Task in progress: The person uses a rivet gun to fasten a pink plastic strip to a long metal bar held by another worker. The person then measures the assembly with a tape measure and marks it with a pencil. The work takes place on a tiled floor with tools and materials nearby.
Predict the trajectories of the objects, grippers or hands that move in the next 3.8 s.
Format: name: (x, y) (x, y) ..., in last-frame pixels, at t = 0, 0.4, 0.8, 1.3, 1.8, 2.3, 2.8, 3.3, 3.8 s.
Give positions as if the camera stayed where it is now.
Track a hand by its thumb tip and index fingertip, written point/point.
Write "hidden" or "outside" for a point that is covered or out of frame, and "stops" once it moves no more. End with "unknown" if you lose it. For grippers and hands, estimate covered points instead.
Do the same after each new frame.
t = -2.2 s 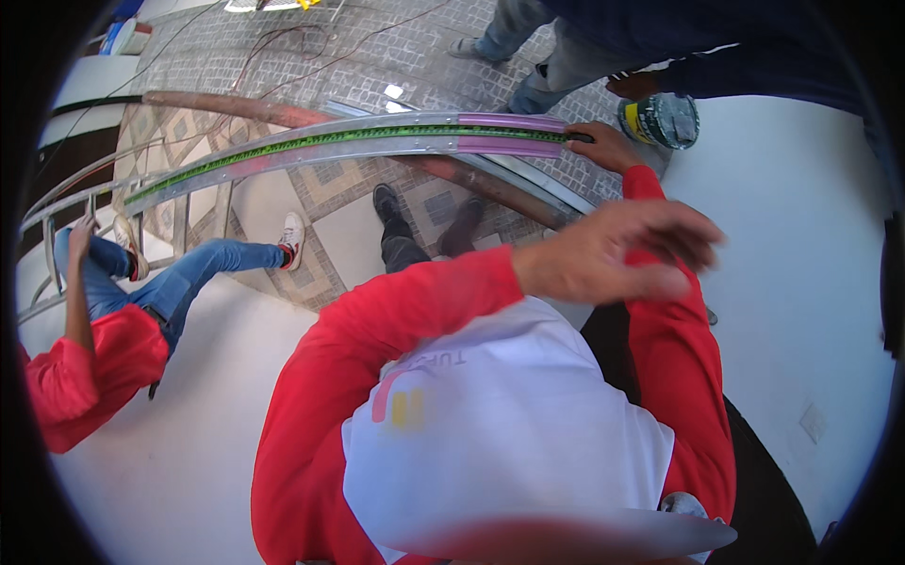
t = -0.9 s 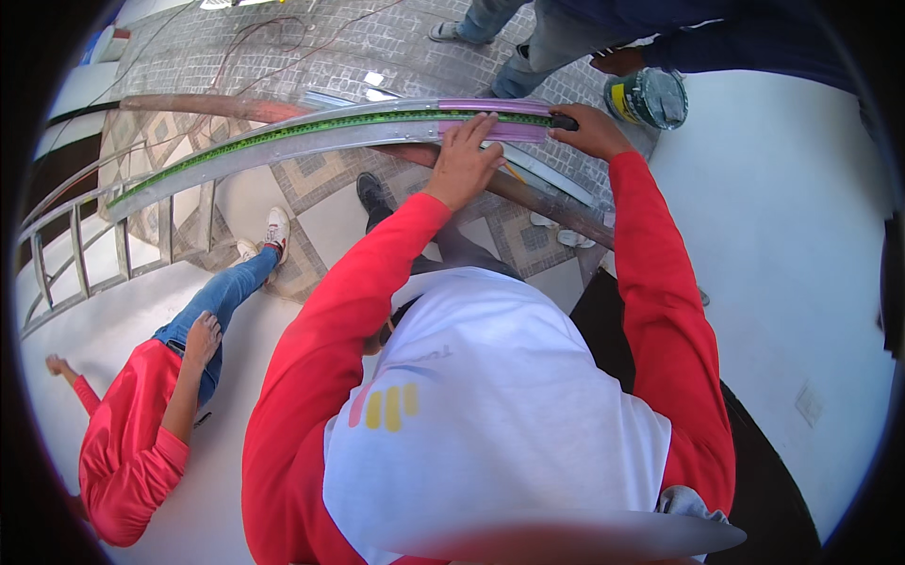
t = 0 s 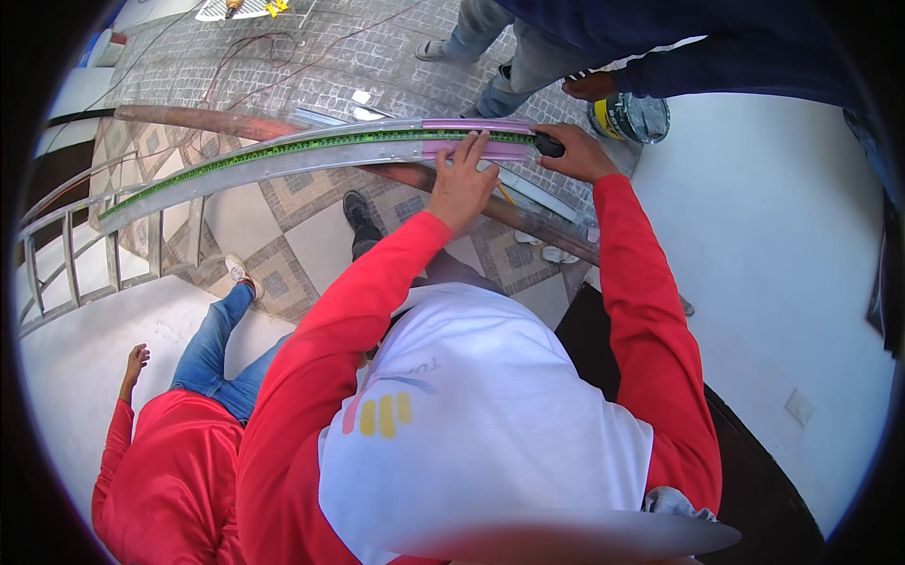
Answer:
black tape measure with green blade: (549, 145) (547, 144) (546, 143) (544, 142) (542, 142) (541, 141) (541, 142) (545, 142) (535, 230)
yellow pencil: (502, 189) (503, 173) (440, 214) (448, 220) (466, 140) (463, 139) (466, 146) (460, 149) (449, 214)
left hand: (495, 184)/(490, 175) (483, 177)/(480, 169) (424, 221)/(419, 216) (456, 227)/(460, 225) (469, 143)/(471, 135) (468, 143)/(470, 135) (470, 148)/(474, 141) (466, 146)/(466, 137) (441, 230)/(440, 216)
right hand: (539, 161)/(535, 127) (542, 157)/(532, 128) (539, 155)/(532, 127) (537, 156)/(529, 127) (535, 154)/(529, 128) (534, 154)/(529, 127) (534, 154)/(528, 127) (538, 157)/(538, 124) (526, 235)/(529, 223)

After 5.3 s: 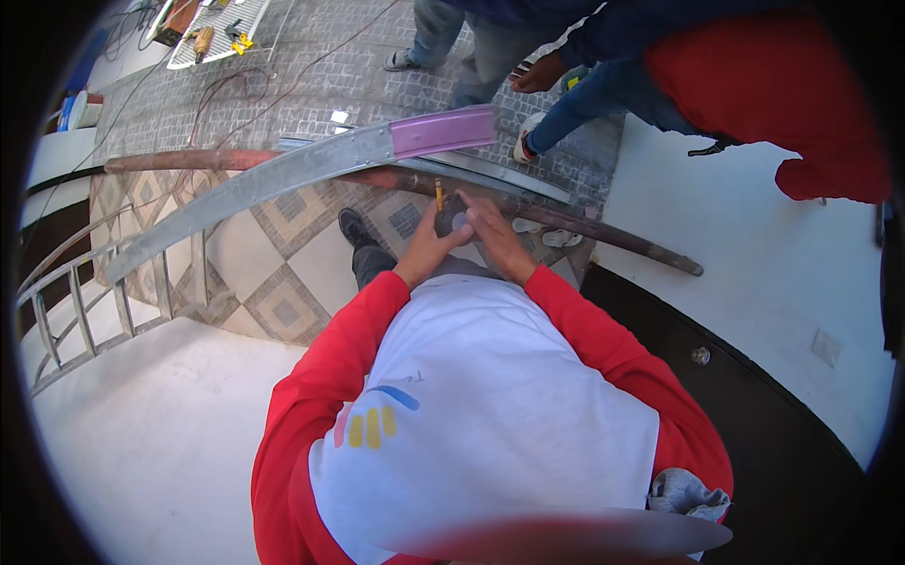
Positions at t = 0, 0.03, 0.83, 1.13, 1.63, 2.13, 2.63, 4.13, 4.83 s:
black tape measure with green blade: (455, 220) (455, 221) (331, 175) (337, 186) stops
yellow pencil: (438, 195) (439, 196) (496, 119) (485, 124) (484, 129) (486, 118) (480, 114) (484, 156) (466, 84)
left hand: (463, 227)/(454, 203) (463, 227)/(451, 201) (331, 183)/(335, 136) (333, 195)/(339, 142) stops
right hand: (469, 215)/(462, 196) (467, 215)/(460, 195) (486, 117)/(482, 111) (467, 124)/(465, 118) (467, 128)/(464, 124) (467, 117)/(464, 110) (463, 112)/(460, 107) (469, 154)/(463, 145) (451, 92)/(455, 92)

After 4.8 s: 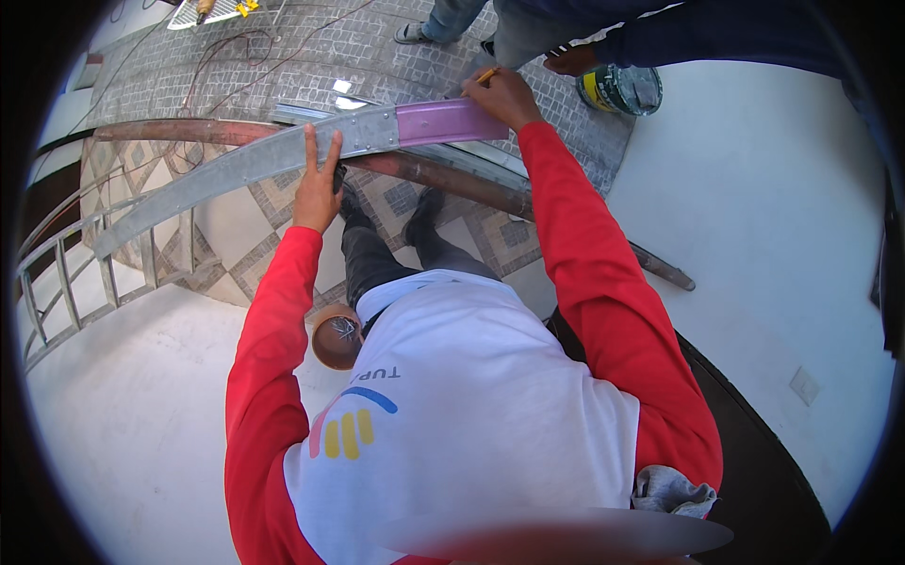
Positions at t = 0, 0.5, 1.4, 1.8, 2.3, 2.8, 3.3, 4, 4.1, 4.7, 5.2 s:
black tape measure with green blade: (338, 178) (338, 179) (336, 178) (336, 179) (336, 179) (337, 178) (336, 177) (328, 176) (324, 180) (291, 323) (332, 347)
yellow pencil: (484, 78) (506, 85) (497, 111) (500, 114) (535, 114) (507, 152) (508, 152) (559, 199) (563, 207) outside hidden
long metal bar with pink strip: (297, 145) (297, 140) (304, 140) (306, 141) (312, 140) (314, 144) (315, 147) (309, 175) (299, 189) (188, 402) (188, 402)
left hand: (335, 186)/(338, 129) (335, 184)/(339, 130) (335, 186)/(338, 130) (335, 186)/(336, 131) (335, 186)/(334, 131) (335, 183)/(335, 130) (335, 183)/(336, 129) (329, 180)/(330, 127) (328, 181)/(322, 133) (259, 308)/(283, 288) (323, 344)/(330, 314)
right hand: (466, 85)/(470, 84) (482, 90)/(484, 88) (485, 110)/(482, 102) (488, 113)/(483, 104) (523, 113)/(519, 105) (495, 149)/(492, 138) (498, 150)/(494, 141) (542, 217)/(551, 185) (555, 230)/(568, 194) outside outside

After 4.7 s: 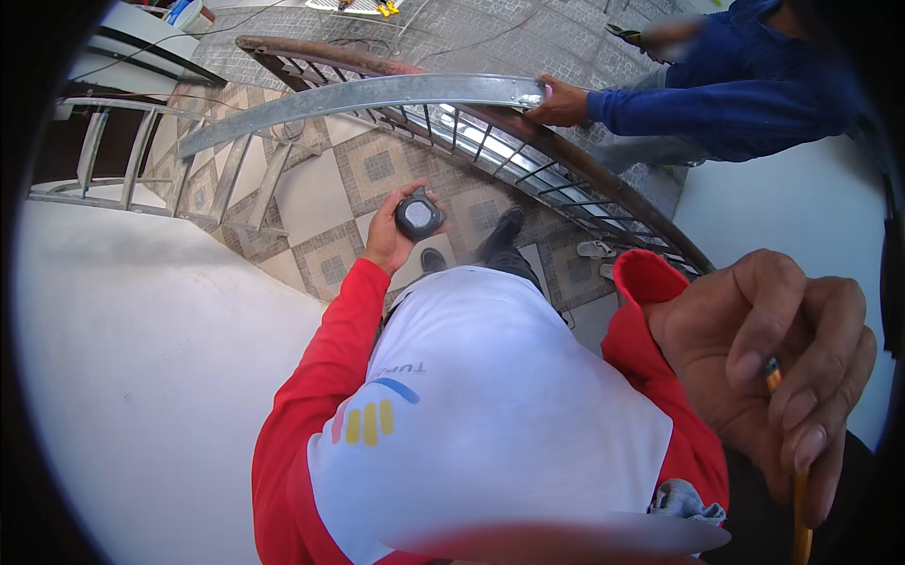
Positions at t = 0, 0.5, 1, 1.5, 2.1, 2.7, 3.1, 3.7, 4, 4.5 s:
black tape measure with green blade: (417, 216) (461, 239) (541, 286) (516, 300) (510, 290) (510, 283) (509, 279) (504, 274) (511, 279) (510, 283)
left hand: (395, 185)/(423, 180) (462, 222)/(468, 209) (511, 282)/(502, 271) (496, 303)/(495, 289) (493, 283)/(508, 270) (498, 283)/(490, 271) (492, 282)/(484, 270) (490, 277)/(486, 267) (498, 277)/(494, 266) (495, 279)/(485, 267)
right hand: (634, 345)/(670, 292) (656, 517)/(771, 477) (529, 287)/(532, 262) (519, 296)/(507, 276) (515, 280)/(504, 267) (507, 281)/(511, 267) (501, 282)/(503, 261) (501, 286)/(500, 256) (500, 277)/(502, 259) (509, 280)/(508, 265)

